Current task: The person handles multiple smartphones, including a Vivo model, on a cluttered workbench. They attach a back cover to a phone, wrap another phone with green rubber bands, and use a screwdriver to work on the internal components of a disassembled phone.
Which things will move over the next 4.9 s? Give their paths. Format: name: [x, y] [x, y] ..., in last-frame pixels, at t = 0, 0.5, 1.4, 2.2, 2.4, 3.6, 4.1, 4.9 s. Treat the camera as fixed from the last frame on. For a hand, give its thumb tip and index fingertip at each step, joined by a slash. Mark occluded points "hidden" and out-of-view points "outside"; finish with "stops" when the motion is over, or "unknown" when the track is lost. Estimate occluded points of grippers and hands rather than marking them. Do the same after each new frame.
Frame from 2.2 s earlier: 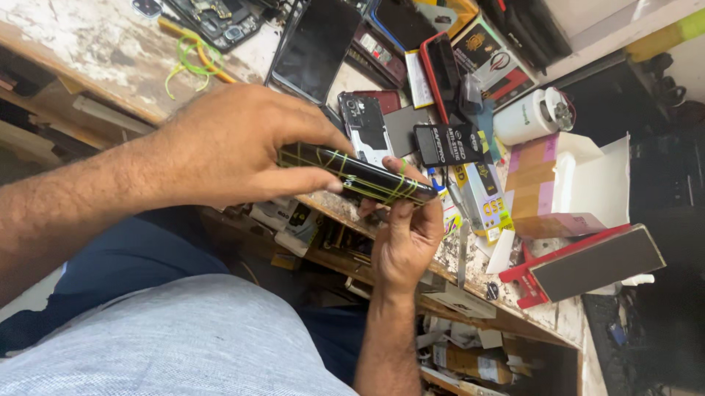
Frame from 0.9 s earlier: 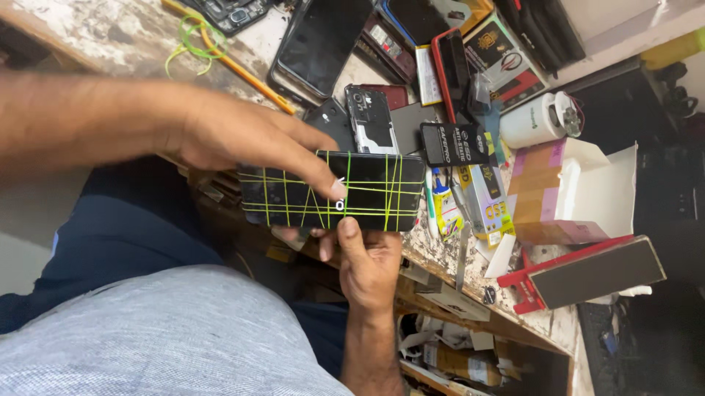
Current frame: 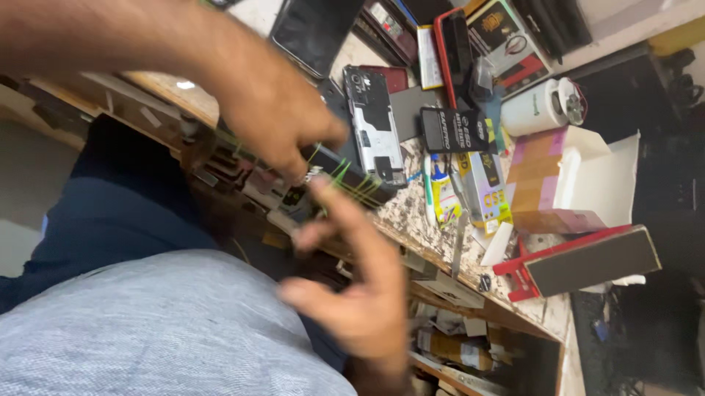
black Vivo smartphone: [314, 171] [353, 167] [324, 223] [303, 163] [303, 179] [301, 162] [328, 158] [332, 125]
darker green rubber band: [340, 173] [371, 166] [339, 221] [338, 166] [338, 171] [333, 152] [359, 165] [369, 128]
left hand: [323, 168]/[335, 165] [339, 204]/[365, 213] [305, 237]/[319, 248] [317, 202]/[326, 198] [320, 195]/[329, 189] [318, 166]/[334, 155] [273, 166]/[308, 131] [287, 112]/[314, 72]
right hand: [316, 280]/[352, 202] [447, 265]/[425, 272] [432, 280]/[382, 220] [322, 239]/[349, 192] [300, 245]/[331, 192] [360, 200]/[395, 161] [376, 192]/[402, 165] [346, 186]/[434, 137]

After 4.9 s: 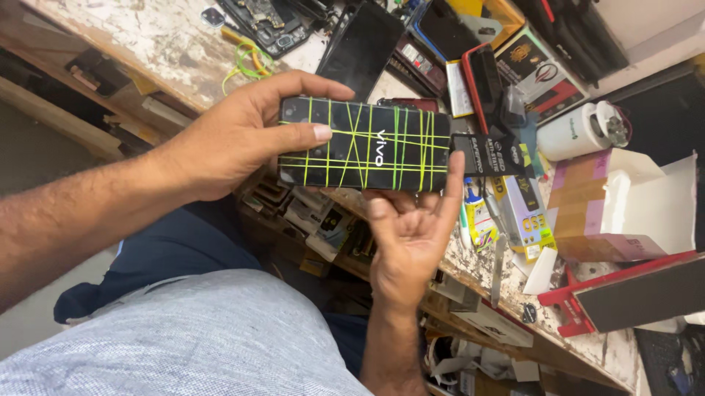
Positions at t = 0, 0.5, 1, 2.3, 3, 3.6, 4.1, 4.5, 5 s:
black Vivo smartphone: [365, 145] [364, 160] [369, 204] [352, 140] [330, 149] [296, 223] [289, 251] stops
darker green rubber band: [398, 147] [397, 159] [401, 204] [359, 125] [324, 133] [299, 208] [294, 233] [293, 236] [296, 238]
left hand: [325, 133]/[349, 100] [325, 158]/[351, 107] [317, 215]/[355, 181] [322, 163]/[334, 110] [268, 110]/[291, 58] [272, 172]/[297, 141] [278, 189]/[298, 173] [275, 192]/[303, 171] [292, 184]/[318, 170]
right hand: [377, 200]/[462, 156] [355, 201]/[459, 157] [370, 224]/[462, 195] [323, 210]/[342, 181] [374, 199]/[369, 182] [347, 193]/[356, 157] [344, 195]/[344, 180] [343, 220]/[345, 193] [347, 226]/[351, 202]

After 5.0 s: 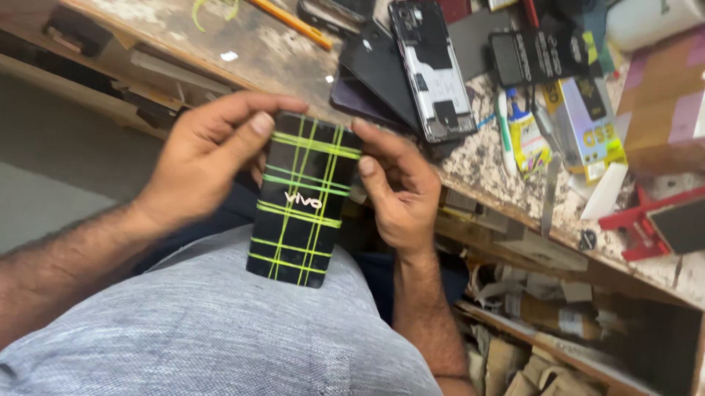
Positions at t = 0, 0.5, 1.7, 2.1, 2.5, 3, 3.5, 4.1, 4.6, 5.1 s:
black Vivo smartphone: [304, 199] [293, 203] [290, 201] [292, 181] [309, 149] [330, 185] [341, 107] [343, 162] [317, 196] [314, 200]
darker green rubber band: [306, 181] [293, 181] [292, 186] [294, 165] [304, 144] [304, 179] [317, 137] [327, 192] [301, 227] [299, 231]
left hand: [286, 116]/[317, 95] [277, 121]/[302, 91] [255, 166]/[291, 131] [256, 151]/[284, 114] [275, 138]/[292, 72] [288, 182]/[312, 142] [311, 109]/[311, 59] [312, 153]/[315, 111] [285, 178]/[292, 136] [282, 183]/[281, 157]
right hand: [365, 161]/[367, 133] [331, 209]/[340, 187] [326, 215]/[340, 192] [344, 205]/[348, 175] [365, 199]/[376, 178] [384, 186]/[392, 166] [381, 162]/[421, 140] [371, 186]/[418, 149] [351, 220]/[387, 179] [349, 225]/[381, 192]

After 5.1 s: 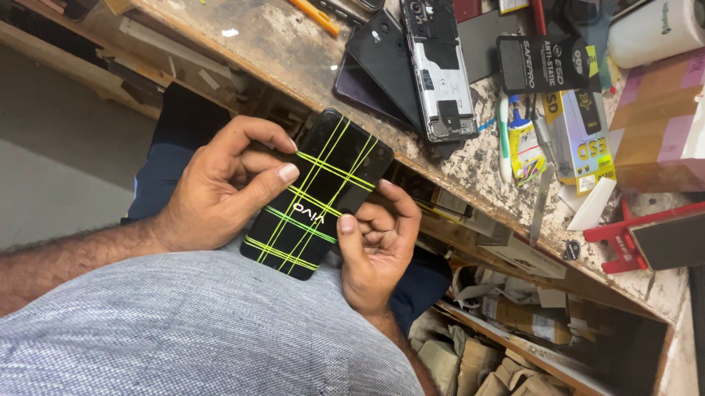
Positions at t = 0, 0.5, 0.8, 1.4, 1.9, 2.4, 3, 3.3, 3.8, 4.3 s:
black Vivo smartphone: [316, 195] [312, 194] [314, 193] [153, 86] [127, 101] [121, 95] outside outside [170, 40] outside
darker green rubber band: [300, 224] [298, 224] [300, 223] [152, 128] [115, 136] [106, 102] [91, 48] [81, 14] [121, 25] [163, 36]
light green rubber band: hidden hidden hidden hidden outside outside [248, 64] [311, 41] [280, 90] [346, 29]
left hand: [286, 176]/[287, 148] [280, 175]/[278, 155] [283, 175]/[282, 148] [158, 30]/[192, 25] [156, 59]/[181, 40] [165, 83]/[178, 41] outside outside [203, 9]/outside outside
right hand: [348, 221]/[383, 191] [347, 215]/[368, 197] [348, 218]/[372, 198] outside outside outside [274, 101]/[293, 115] [417, 124]/[394, 81] [268, 207]/[282, 145] [457, 152]/[434, 75]

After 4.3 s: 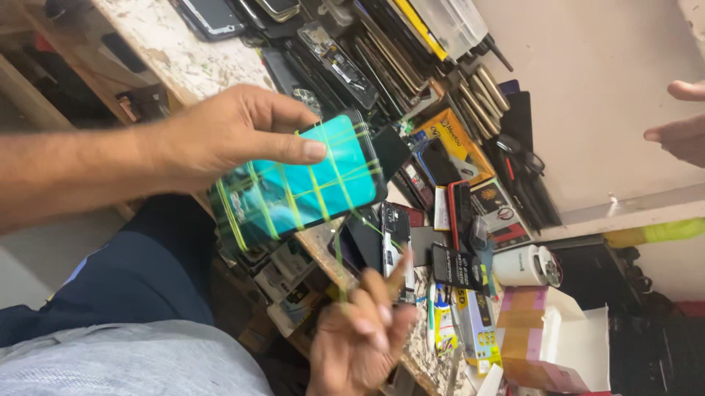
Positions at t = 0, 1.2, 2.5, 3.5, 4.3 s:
black Vivo smartphone: [297, 181] [248, 211] [242, 206] [286, 189] [315, 178]
darker green rubber band: [262, 200] [224, 226] [215, 217] [285, 175] [320, 166]
light green rubber band: [350, 220] [309, 210] [298, 207] [307, 247] [287, 238]
left hand: [313, 165]/[335, 163] [298, 201]/[327, 173] [276, 189]/[304, 169] [196, 41]/[245, 13] [276, 96]/[358, 162]
right hand: [404, 320]/[396, 264] [319, 256]/[347, 226] [297, 249]/[325, 225] [335, 262]/[319, 233] [280, 277]/[319, 228]

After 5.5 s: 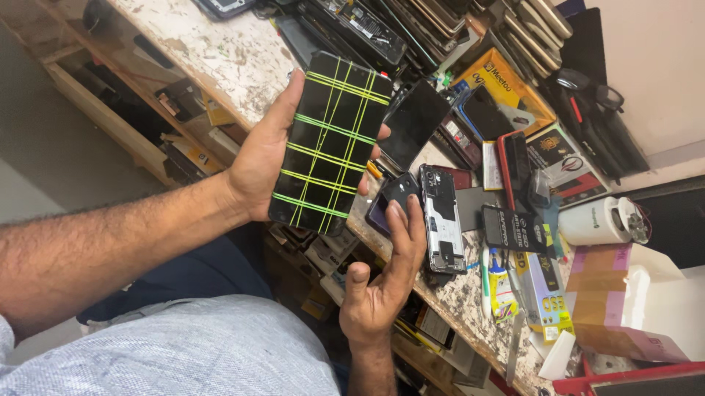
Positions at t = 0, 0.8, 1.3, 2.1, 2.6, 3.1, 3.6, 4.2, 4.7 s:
left hand: [298, 54]/[394, 89] [298, 60]/[386, 105] [307, 62]/[386, 109] [309, 68]/[392, 102] [313, 61]/[396, 107] [311, 63]/[394, 107] [302, 63]/[388, 101] [307, 41]/[400, 84] [307, 37]/[401, 98]
right hand: [357, 265]/[394, 207] [294, 266]/[346, 212] [309, 231]/[373, 178] [291, 256]/[336, 200] [288, 245]/[332, 191] [290, 246]/[334, 190] [307, 255]/[369, 195] [286, 244]/[327, 196] [297, 251]/[350, 201]

